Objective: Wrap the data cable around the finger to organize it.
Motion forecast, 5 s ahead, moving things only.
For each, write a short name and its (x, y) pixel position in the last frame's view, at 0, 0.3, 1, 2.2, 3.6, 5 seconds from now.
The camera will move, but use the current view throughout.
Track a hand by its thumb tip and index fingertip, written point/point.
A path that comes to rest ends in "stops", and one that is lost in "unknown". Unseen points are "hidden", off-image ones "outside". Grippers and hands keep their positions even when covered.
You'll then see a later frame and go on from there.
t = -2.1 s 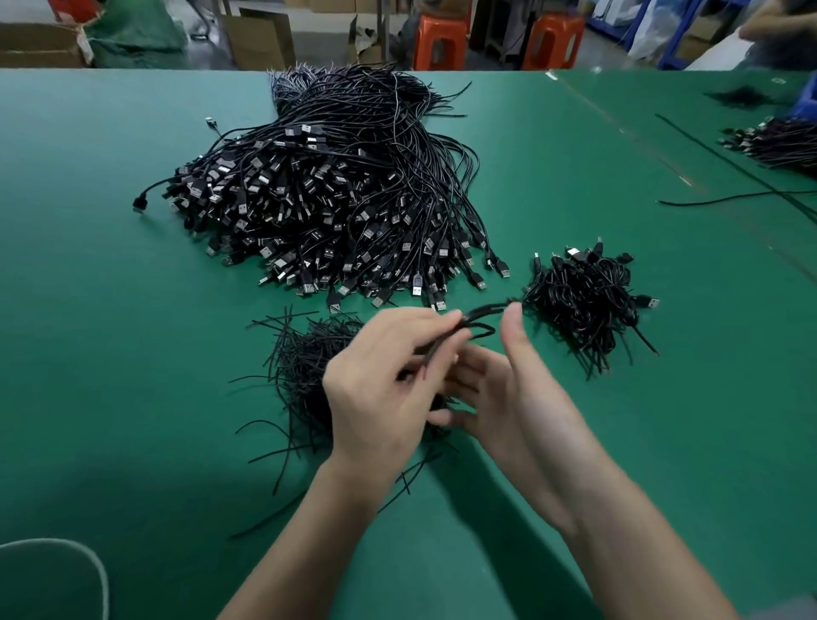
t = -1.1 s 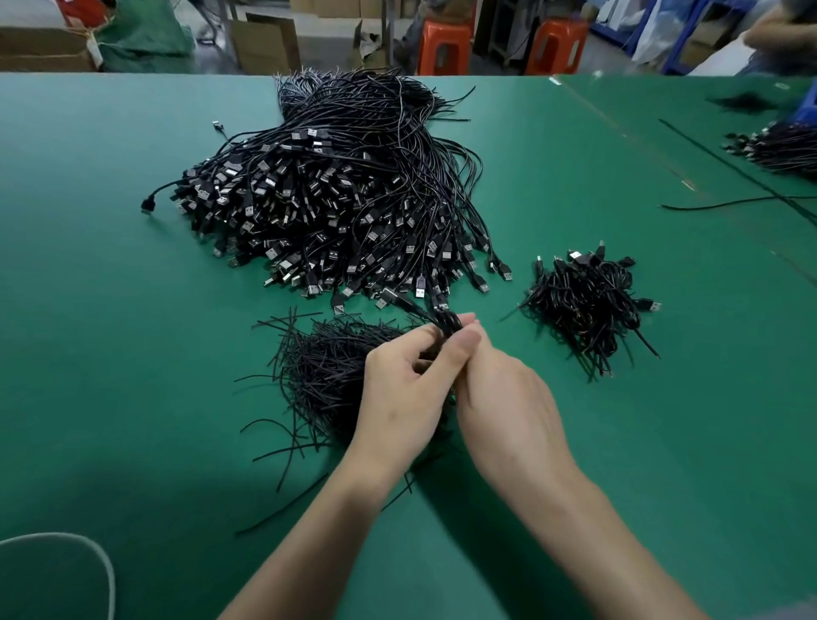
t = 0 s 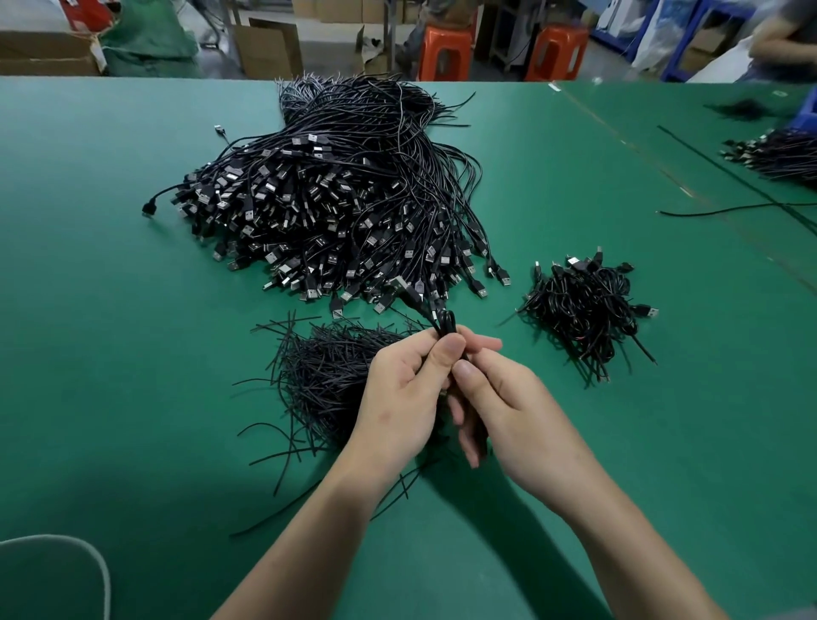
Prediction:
black USB data cable: (447, 335) (481, 341) (480, 346) (447, 330) (451, 340) (459, 335)
black twist tie: hidden hidden hidden (432, 335) (469, 348) (459, 323)
left hand: (455, 331)/(486, 343) (430, 329)/(449, 320) (389, 344)/(391, 349) (425, 340)/(444, 343) (452, 344)/(479, 352) (450, 327)/(451, 302)
right hand: (455, 360)/(455, 397) (481, 346)/(477, 382) (482, 355)/(473, 387) (448, 339)/(433, 378) (458, 358)/(446, 384) (468, 305)/(474, 318)

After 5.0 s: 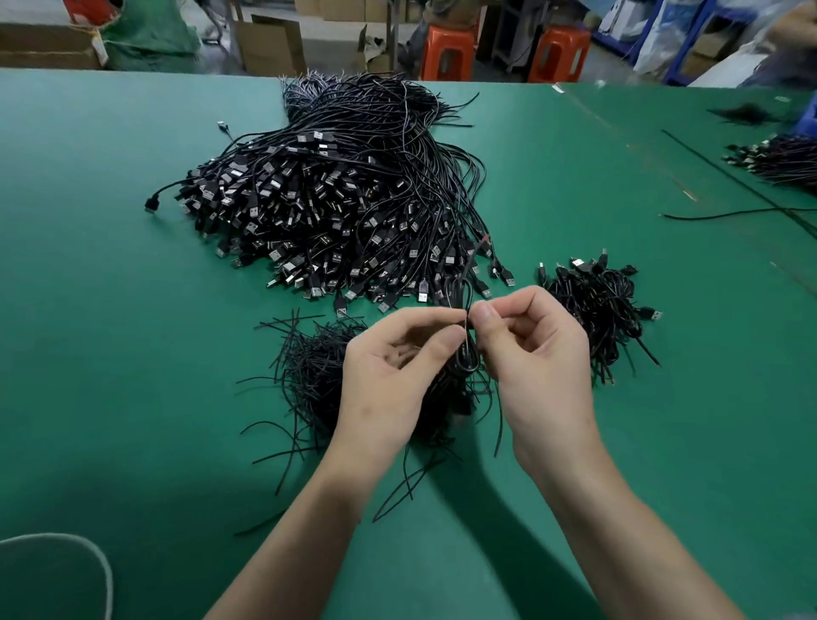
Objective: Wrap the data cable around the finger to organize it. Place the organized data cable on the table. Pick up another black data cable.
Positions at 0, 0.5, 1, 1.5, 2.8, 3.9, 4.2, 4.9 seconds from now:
black USB data cable: (467, 335) (493, 333) (460, 322) (488, 337) (517, 320) hidden hidden hidden
black USB data cable: hidden hidden hidden hidden hidden (481, 240) (502, 232) (479, 310)
black twist tie: (467, 323) (484, 329) (464, 328) hidden hidden hidden hidden hidden
left hand: (458, 327)/(460, 302) (454, 328)/(472, 313) (453, 334)/(439, 274) (454, 335)/(476, 313) (478, 300)/(492, 288) (475, 251)/(443, 274) (467, 219)/(449, 292) (487, 209)/(516, 220)
right hand: (477, 305)/(482, 319) (483, 306)/(489, 321) (473, 308)/(472, 319) (469, 327)/(476, 323) (513, 288)/(497, 284) (466, 266)/(469, 223) (482, 234)/(474, 284) (482, 289)/(417, 337)

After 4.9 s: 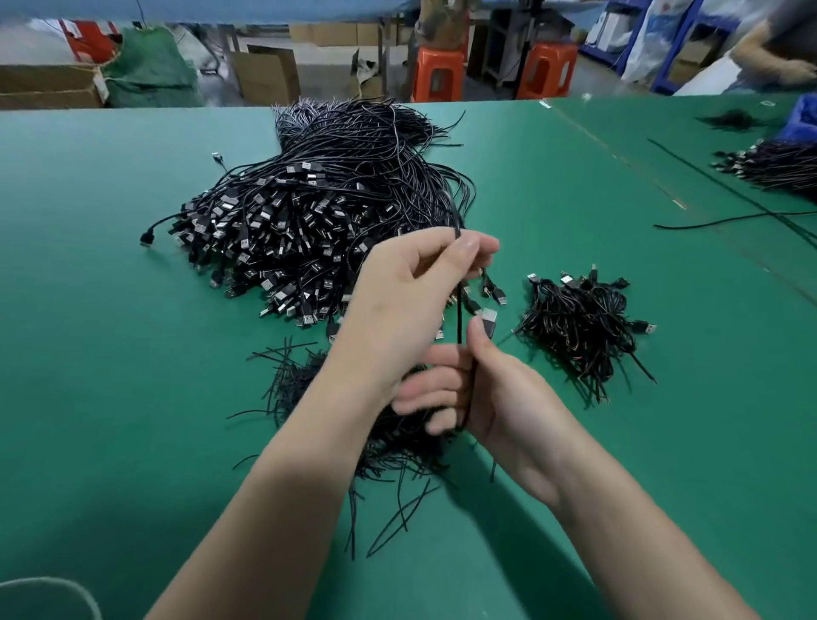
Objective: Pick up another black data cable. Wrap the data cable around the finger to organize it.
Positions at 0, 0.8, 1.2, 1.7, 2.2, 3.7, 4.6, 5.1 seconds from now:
black USB data cable: (462, 339) (495, 362) (486, 360) (480, 338) (483, 373) (483, 378) (487, 388) (478, 381)
left hand: (464, 239)/(493, 250) (471, 284)/(490, 297) (468, 308)/(492, 322) (451, 322)/(479, 338) (464, 291)/(470, 314) (452, 344)/(489, 330) (448, 367)/(461, 355) (467, 359)/(487, 351)
right hand: (465, 317)/(401, 368) (468, 324)/(426, 368) (503, 306)/(455, 306) (529, 257)/(514, 284) (460, 325)/(423, 358) (477, 335)/(473, 398) (471, 363)/(463, 419) (457, 379)/(454, 410)

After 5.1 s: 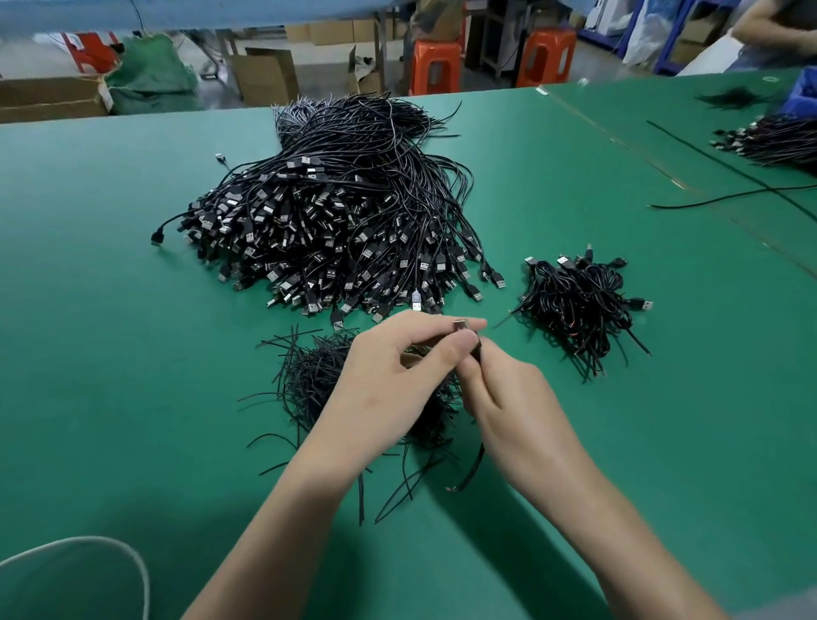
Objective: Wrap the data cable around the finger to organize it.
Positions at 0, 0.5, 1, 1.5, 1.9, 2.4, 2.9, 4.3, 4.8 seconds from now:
black USB data cable: (472, 352) (458, 350) (461, 348) (454, 350) (450, 350) (439, 332) (435, 340) (485, 320) (481, 322)
left hand: (461, 331)/(480, 323) (447, 322)/(463, 315) (457, 325)/(463, 338) (442, 307)/(457, 317) (441, 307)/(462, 308) (469, 322)/(474, 318) (455, 322)/(480, 336) (441, 349)/(443, 341) (445, 375)/(417, 381)
right hand: (452, 349)/(451, 381) (454, 347)/(465, 390) (458, 351)/(440, 390) (433, 362)/(404, 379) (416, 371)/(403, 389) (440, 365)/(433, 357) (431, 367)/(405, 373) (491, 324)/(493, 364) (488, 325)/(488, 362)

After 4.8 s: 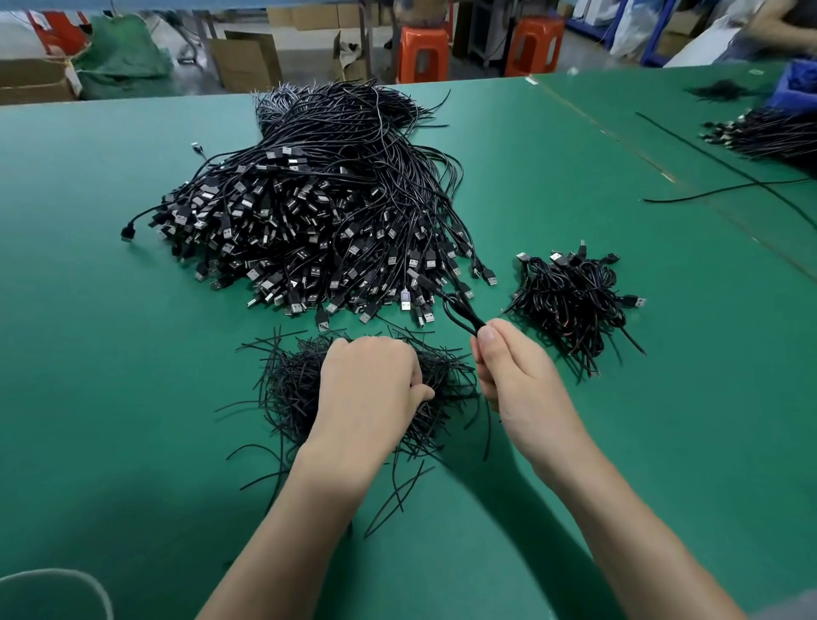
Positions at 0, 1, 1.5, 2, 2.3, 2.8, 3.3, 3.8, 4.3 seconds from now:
black USB data cable: (474, 325) (457, 312) (453, 322) (443, 323) (469, 313) (480, 311) (465, 323) (467, 320) (473, 328)
black twist tie: hidden hidden (427, 347) (422, 328) (444, 314) (444, 337) (473, 315) (476, 306) (490, 331)
left hand: (437, 378)/(407, 385) (425, 371)/(422, 382) (416, 349)/(419, 356) (401, 309)/(411, 288) (432, 358)/(440, 358) (427, 339)/(439, 320) (444, 332)/(463, 321) (463, 328)/(469, 318) (477, 336)/(482, 325)
right hand: (481, 327)/(482, 366) (467, 316)/(468, 357) (457, 324)/(444, 361) (443, 318)/(428, 352) (471, 303)/(450, 330) (486, 312)/(465, 343) (469, 322)/(461, 361) (470, 315)/(456, 353) (476, 326)/(467, 369)

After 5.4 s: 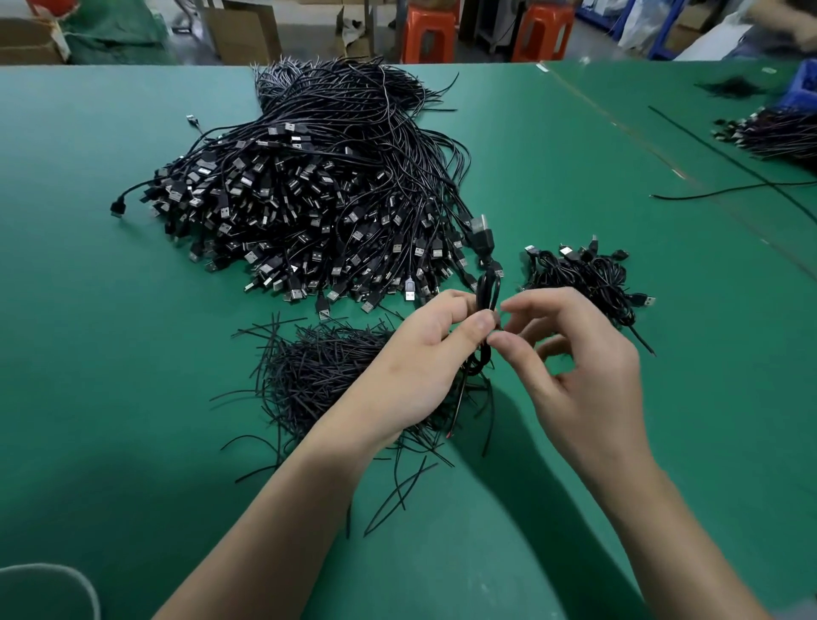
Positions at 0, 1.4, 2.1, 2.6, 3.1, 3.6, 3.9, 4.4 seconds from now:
black twist tie: (495, 322) (497, 315) (492, 313) (488, 316) (502, 305) (481, 311) (482, 307) (490, 300)
left hand: (485, 313)/(498, 335) (489, 309)/(486, 280) (483, 304)/(481, 336) (483, 311)/(486, 323) (489, 353)/(502, 308) (476, 302)/(464, 352) (469, 305)/(453, 286) (478, 304)/(481, 309)
right hand: (492, 329)/(503, 311) (511, 301)/(530, 354) (507, 300)/(526, 354) (495, 311)/(499, 335) (513, 295)/(515, 328) (489, 303)/(498, 335) (493, 301)/(505, 331) (500, 290)/(504, 320)

